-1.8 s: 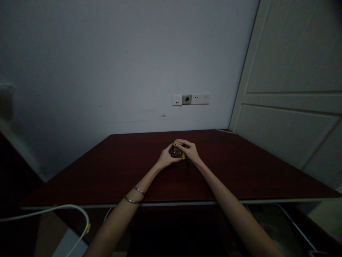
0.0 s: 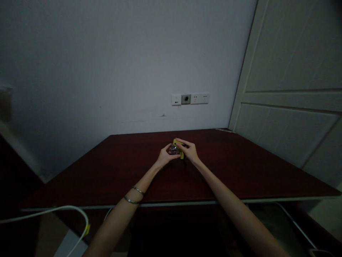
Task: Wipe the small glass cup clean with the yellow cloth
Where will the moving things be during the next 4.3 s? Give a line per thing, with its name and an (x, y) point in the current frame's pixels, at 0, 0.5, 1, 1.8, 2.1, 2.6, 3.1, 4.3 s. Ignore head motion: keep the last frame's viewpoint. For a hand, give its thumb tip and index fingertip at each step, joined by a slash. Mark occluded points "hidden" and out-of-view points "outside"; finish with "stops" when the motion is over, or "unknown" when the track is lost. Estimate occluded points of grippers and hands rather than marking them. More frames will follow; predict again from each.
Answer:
left hand: (180, 156)/(175, 144) (180, 154)/(177, 144) (180, 156)/(175, 145) (178, 158)/(175, 146) (180, 160)/(177, 145) (176, 149)/(174, 144) (175, 148)/(175, 148) (175, 153)/(171, 144)
right hand: (177, 145)/(176, 140) (180, 142)/(179, 140) (179, 143)/(178, 141) (173, 152)/(171, 149) (177, 144)/(177, 143) (179, 147)/(178, 139) (173, 156)/(175, 140) (173, 149)/(175, 140)

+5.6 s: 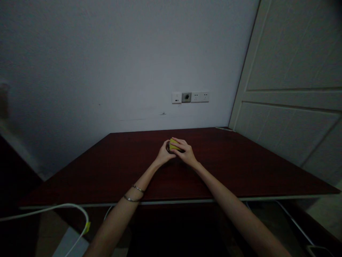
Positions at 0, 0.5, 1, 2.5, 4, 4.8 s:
left hand: (177, 155)/(172, 141) (178, 156)/(172, 141) (178, 157)/(172, 141) (179, 154)/(175, 142) (177, 156)/(172, 144) (174, 145)/(174, 145)
right hand: (173, 150)/(171, 143) (175, 145)/(174, 139) (174, 148)/(172, 142) (176, 144)/(175, 139) (172, 150)/(171, 145) (174, 150)/(175, 135)

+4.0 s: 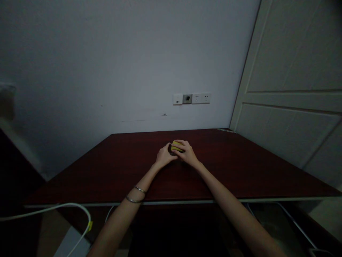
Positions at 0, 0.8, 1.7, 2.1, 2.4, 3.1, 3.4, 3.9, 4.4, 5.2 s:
left hand: (178, 157)/(173, 145) (175, 146)/(175, 146) (178, 155)/(177, 145) (179, 154)/(175, 144) (180, 158)/(175, 144) (178, 157)/(174, 142) (179, 157)/(173, 142) (178, 154)/(171, 141) (178, 156)/(173, 142) (178, 159)/(175, 143)
right hand: (174, 151)/(172, 146) (175, 151)/(176, 137) (173, 147)/(177, 140) (175, 145)/(176, 140) (177, 146)/(175, 139) (174, 151)/(172, 142) (178, 144)/(176, 138) (175, 146)/(175, 138) (173, 150)/(171, 142) (173, 151)/(170, 144)

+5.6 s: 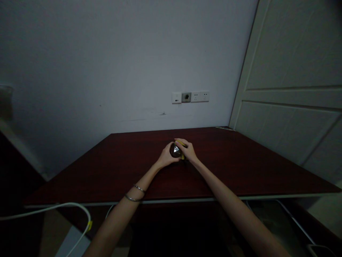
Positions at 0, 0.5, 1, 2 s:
yellow cloth: (182, 149) (179, 145) stops

